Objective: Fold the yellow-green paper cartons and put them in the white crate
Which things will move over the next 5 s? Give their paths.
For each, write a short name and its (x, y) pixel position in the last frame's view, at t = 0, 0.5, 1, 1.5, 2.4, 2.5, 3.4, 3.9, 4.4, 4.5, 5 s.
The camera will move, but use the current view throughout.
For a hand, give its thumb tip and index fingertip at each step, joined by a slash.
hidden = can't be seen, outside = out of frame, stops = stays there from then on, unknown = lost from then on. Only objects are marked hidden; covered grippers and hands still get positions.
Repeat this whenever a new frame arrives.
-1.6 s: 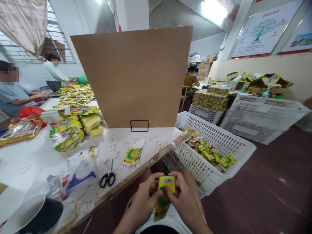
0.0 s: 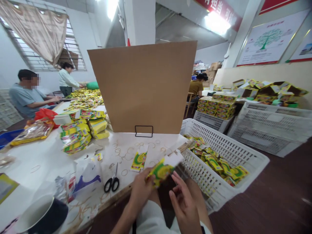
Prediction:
yellow-green paper carton: (163, 170) (171, 182) (172, 199) (171, 189) (176, 206) (174, 207) (170, 206) (228, 150) hidden hidden hidden
yellow-green paper carton: (139, 159) (139, 159) (139, 159) (139, 159) (139, 159) (139, 159) (139, 159) (141, 159) (140, 156) (138, 154) (173, 181)
left hand: (152, 174)/(156, 170) (169, 193)/(174, 188) (173, 200)/(180, 197) (171, 192)/(168, 182) (177, 216)/(172, 181) (175, 211)/(173, 184) (171, 207)/(172, 182) (142, 164)/(138, 156) (136, 158)/(134, 157) (133, 157)/(132, 153) (169, 196)/(175, 190)
right hand: (171, 192)/(173, 178) (172, 191)/(177, 178) (176, 193)/(179, 187) (175, 190)/(176, 187) unknown

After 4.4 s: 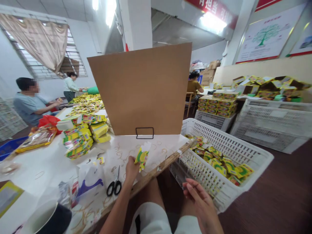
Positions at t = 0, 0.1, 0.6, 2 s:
yellow-green paper carton: (141, 157) (139, 156) (174, 181) (175, 202)
left hand: (138, 160)/(136, 159) (135, 159)/(134, 155) (171, 197)/(177, 191) (171, 209)/(167, 182)
right hand: (188, 184)/(187, 180) (186, 184)/(185, 182) (174, 193)/(177, 177) (178, 192)/(175, 182)

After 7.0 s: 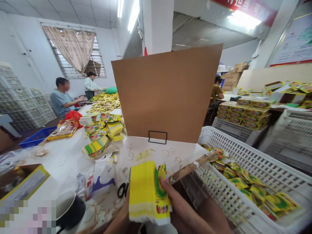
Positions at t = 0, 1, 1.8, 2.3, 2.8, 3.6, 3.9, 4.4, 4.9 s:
stack of flat yellow-green cartons: (149, 192) (156, 155) (156, 157) (156, 157) (156, 157) (159, 156) (159, 154) (159, 153) (160, 152)
black-handled scissors: (124, 188) (124, 188) (124, 188) (127, 185) (138, 180) (162, 167) (163, 161) (162, 159) (157, 163)
right hand: (158, 179)/(148, 176) (157, 147)/(157, 150) (138, 149)/(136, 148) (129, 191)/(131, 184) (135, 178)/(137, 176) (166, 164)/(158, 171) (164, 159)/(160, 164) (160, 163)/(158, 166) (163, 164)/(157, 165)

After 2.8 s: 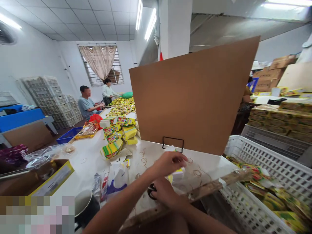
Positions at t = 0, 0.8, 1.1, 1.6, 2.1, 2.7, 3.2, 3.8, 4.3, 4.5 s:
stack of flat yellow-green cartons: (175, 170) (175, 167) (175, 165) stops
black-handled scissors: (152, 190) (180, 181) (180, 173) (179, 170) (174, 175) (177, 177) (178, 173) (178, 174) stops
left hand: (186, 164)/(188, 163) (175, 159)/(173, 159) (175, 157)/(174, 157) stops
right hand: (148, 187)/(150, 185) (183, 179)/(175, 185) (181, 171)/(176, 177) (176, 175)/(174, 179) (180, 177)/(172, 178) (181, 182)/(169, 181) (180, 172)/(174, 178) (182, 176)/(172, 178) (177, 173)/(175, 183) (175, 174)/(176, 184)

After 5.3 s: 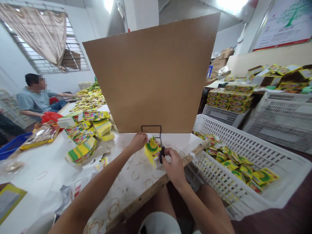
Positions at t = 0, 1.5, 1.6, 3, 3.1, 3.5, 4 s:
stack of flat yellow-green cartons: (153, 151) (155, 150) (155, 149) (154, 150) (154, 150) (148, 166) (148, 166)
black-handled scissors: (161, 151) (120, 183) stops
left hand: (150, 141)/(148, 141) (150, 155)/(153, 151) (151, 154)/(154, 151) (156, 160)/(158, 156) (157, 160)/(158, 155) unknown
right hand: (161, 157)/(162, 155) (145, 173)/(142, 174) (155, 164)/(152, 164) (182, 169)/(177, 171) (185, 172)/(180, 174) (167, 155)/(167, 155) unknown

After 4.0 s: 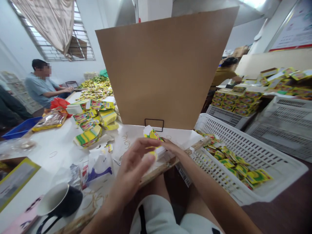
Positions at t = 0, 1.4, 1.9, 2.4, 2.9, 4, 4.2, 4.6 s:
yellow-green paper carton: hidden (171, 177) (171, 193) (173, 193) (180, 218) (183, 209) (187, 217) (239, 138)
left hand: (149, 158)/(151, 148) (164, 196)/(166, 176) (165, 190)/(173, 181) (172, 191)/(173, 182) (180, 220)/(176, 199) (184, 209)/(183, 185) (186, 211)/(184, 187) (161, 165)/(155, 146)

